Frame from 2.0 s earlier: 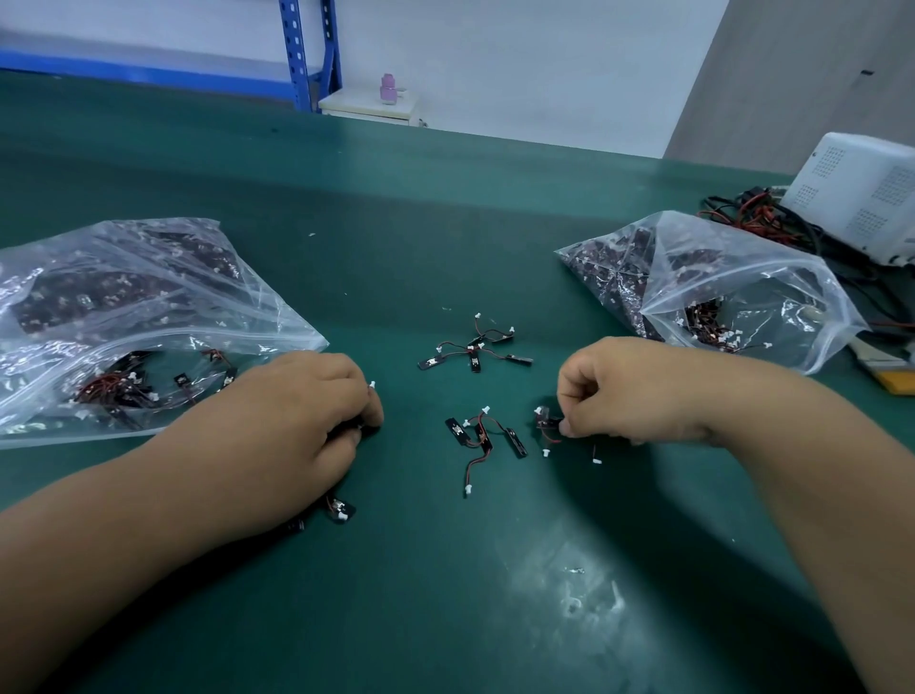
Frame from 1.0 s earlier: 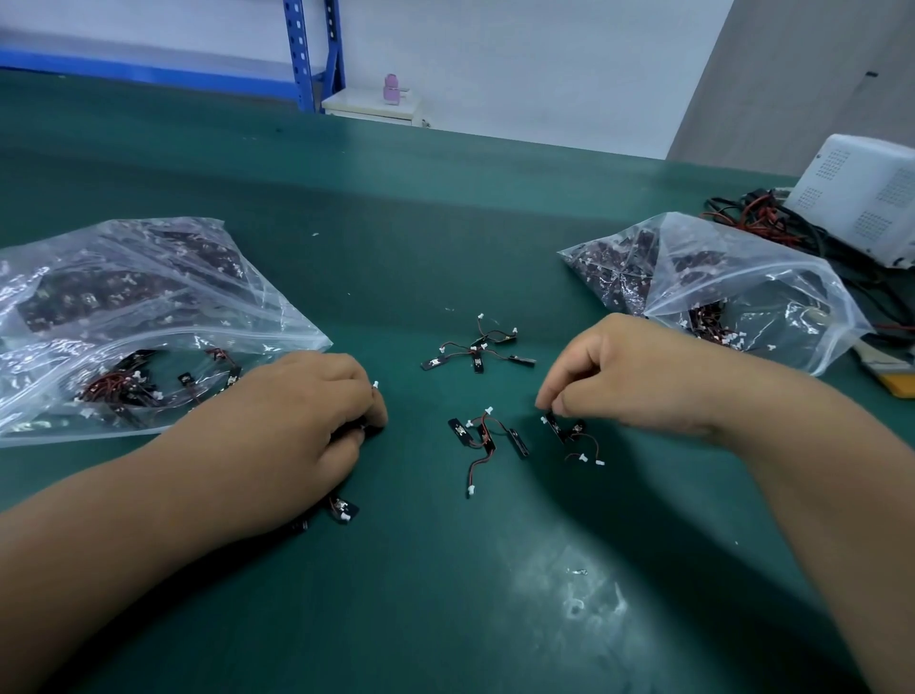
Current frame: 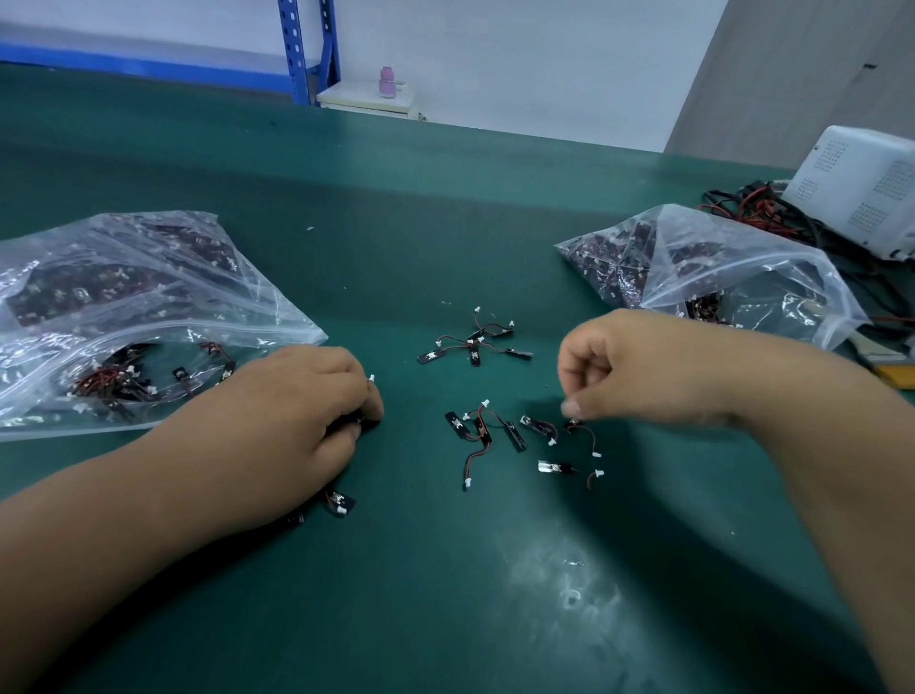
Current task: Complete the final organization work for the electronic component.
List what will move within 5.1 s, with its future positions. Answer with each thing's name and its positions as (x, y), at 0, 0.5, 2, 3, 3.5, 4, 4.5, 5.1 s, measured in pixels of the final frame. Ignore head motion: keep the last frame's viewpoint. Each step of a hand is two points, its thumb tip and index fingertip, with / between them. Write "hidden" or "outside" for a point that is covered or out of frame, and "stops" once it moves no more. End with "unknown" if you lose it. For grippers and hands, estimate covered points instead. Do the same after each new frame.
bunch of small black wired components: (482, 421) (482, 421) (469, 372) (475, 369) (471, 367) (553, 338) (550, 328) (721, 301)
left hand: (355, 426)/(382, 424) (355, 426)/(382, 424) (364, 427)/(371, 425) (358, 441)/(365, 439) (356, 441)/(365, 436) (359, 433)/(365, 435) (363, 432)/(367, 435) (359, 440)/(379, 429)
right hand: (553, 412)/(571, 402) (566, 477)/(580, 470) (426, 424)/(506, 273) (435, 363)/(489, 367) (450, 347)/(493, 364) (531, 302)/(524, 296) (516, 276)/(519, 297) (723, 272)/(725, 303)

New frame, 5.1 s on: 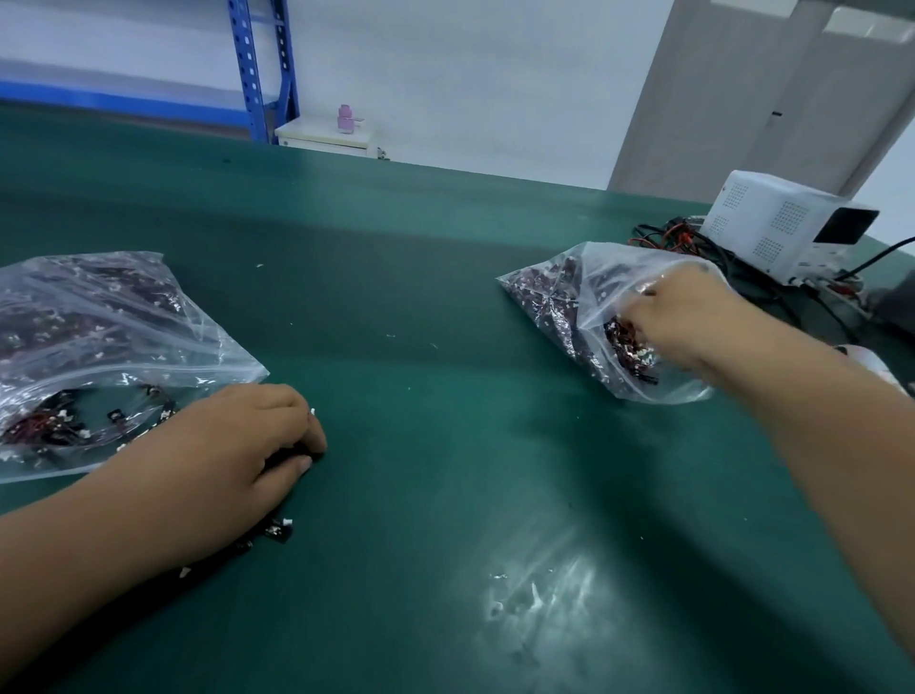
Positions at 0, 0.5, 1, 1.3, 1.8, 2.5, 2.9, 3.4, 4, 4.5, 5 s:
pile of small black wired components: (272, 524) (293, 499) (295, 463) (305, 452) (293, 452) (277, 478) (312, 445) stops
bunch of small black wired components: hidden hidden hidden hidden (336, 434) (403, 349) (416, 350) (431, 353) (437, 395) (410, 404) (433, 369)
left hand: (299, 472)/(317, 460) (339, 447)/(351, 432) (318, 461)/(338, 436) (316, 451)/(334, 436) (311, 454)/(326, 441) (289, 458)/(313, 459) (334, 482)/(333, 462) (380, 563)/(399, 490) (366, 439)/(366, 397) (375, 444)/(373, 389) (370, 456)/(379, 412)
right hand: (629, 304)/(631, 331) (591, 301)/(584, 287) (406, 436)/(424, 433) (298, 466)/(326, 442) (355, 432)/(360, 439) (430, 348)/(418, 365) (442, 332)/(435, 348) (452, 345)/(460, 362) (432, 408)/(407, 398) (380, 416)/(380, 399) (435, 342)/(446, 359)

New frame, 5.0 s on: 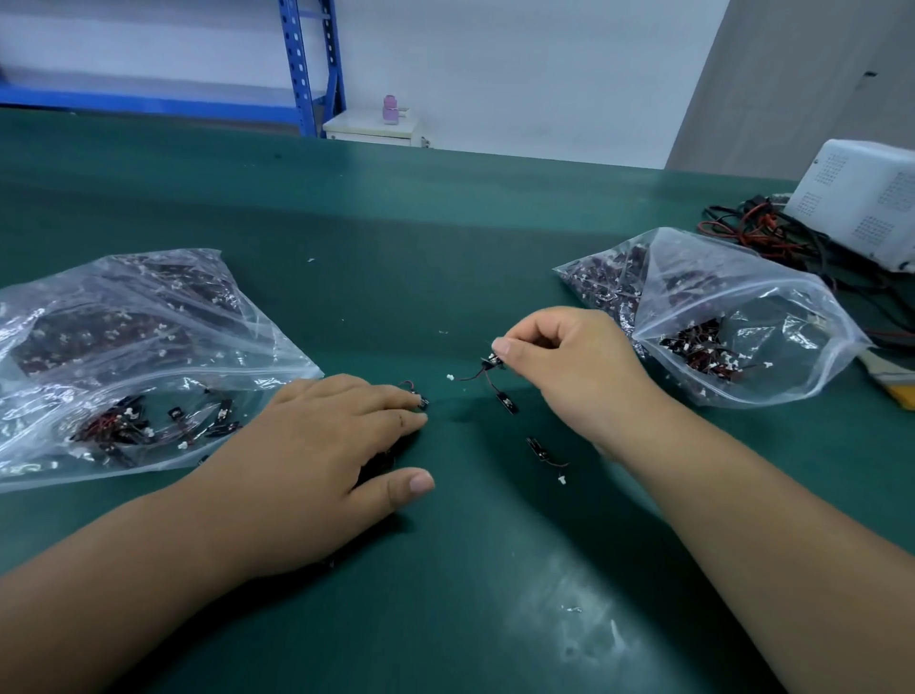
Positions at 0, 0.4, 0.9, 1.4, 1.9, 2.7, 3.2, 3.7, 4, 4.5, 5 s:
pile of small black wired components: (372, 461) (372, 461) (372, 461) (352, 501) (353, 504) (346, 508) (339, 517) (344, 515) (345, 494) (345, 499) (347, 520)
bunch of small black wired components: (495, 372) (461, 389) (448, 397) (457, 399) (429, 397) stops
small black circuit board with red wire: (543, 454) (543, 454) (543, 454) (543, 454) (534, 434) (452, 439) (447, 472) (488, 429) (491, 430) (496, 432) hidden
left hand: (430, 470)/(435, 417) (436, 472)/(439, 416) (407, 484)/(400, 447) (379, 476)/(388, 465) (366, 481)/(379, 478) (392, 472)/(398, 427) (368, 467)/(361, 467) (384, 451)/(379, 461) (391, 462)/(398, 450) (397, 468)/(382, 459) (396, 455)/(377, 448)
right hand: (494, 341)/(507, 360) (463, 391)/(486, 392) (465, 400)/(478, 383) (492, 395)/(502, 399) (523, 440)/(559, 445) (448, 452)/(471, 458) (482, 404)/(488, 402) (502, 407)/(510, 419) (372, 478)/(389, 457) (494, 366)/(520, 392) (374, 486)/(401, 462)

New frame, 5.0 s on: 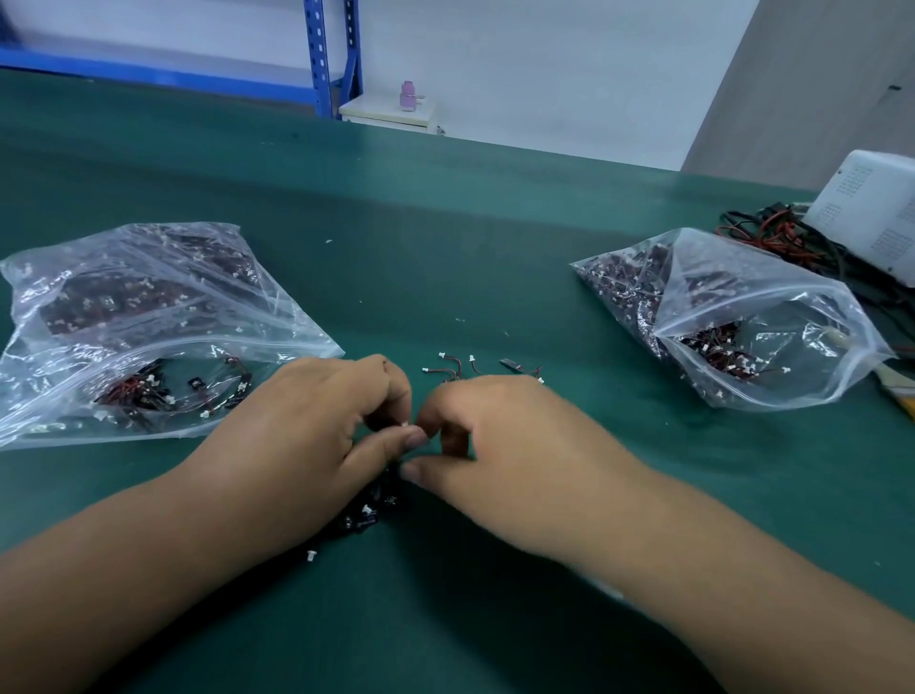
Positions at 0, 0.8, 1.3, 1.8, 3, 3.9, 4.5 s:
pile of small black wired components: (375, 494) (373, 496) (381, 467) stops
bunch of small black wired components: (475, 368) (469, 414) (499, 398) (508, 388) (499, 402) stops
left hand: (420, 435)/(401, 427) (400, 444)/(414, 425) (439, 494)/(447, 435) (434, 489)/(409, 473) (462, 600)/(476, 507) (458, 471)/(431, 453) (402, 480)/(387, 477)
right hand: (396, 464)/(421, 443) (480, 395)/(498, 413) (513, 382)/(527, 398) (578, 364)/(576, 376) (556, 430)/(551, 437) (573, 386)/(570, 394) (560, 364)/(559, 368)

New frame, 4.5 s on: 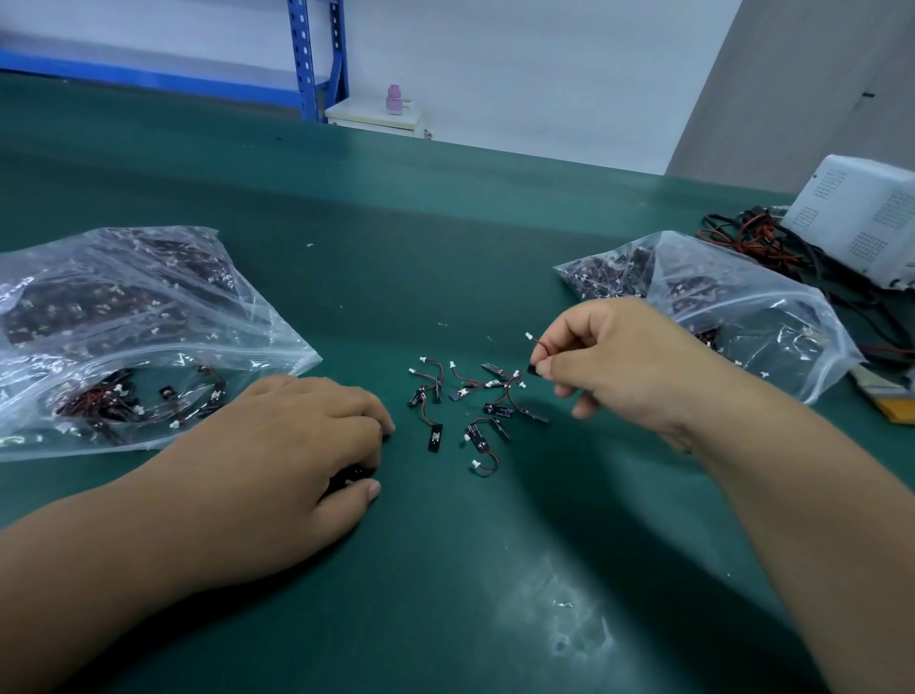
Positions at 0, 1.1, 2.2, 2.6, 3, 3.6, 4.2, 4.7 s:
bunch of small black wired components: (479, 408) (479, 408) (479, 408) (479, 408) (479, 408) (487, 408) (402, 391) (433, 373)
left hand: (378, 489)/(364, 486) (381, 488)/(350, 492) (360, 478)/(358, 468) (368, 470)/(355, 478) (378, 474)/(359, 475) stops
right hand: (540, 369)/(539, 373) (552, 363)/(522, 343) (583, 301)/(511, 318) (578, 304)/(506, 328) (563, 313)/(502, 331) (479, 480)/(482, 336) (383, 399)/(372, 352) (406, 371)/(444, 377)

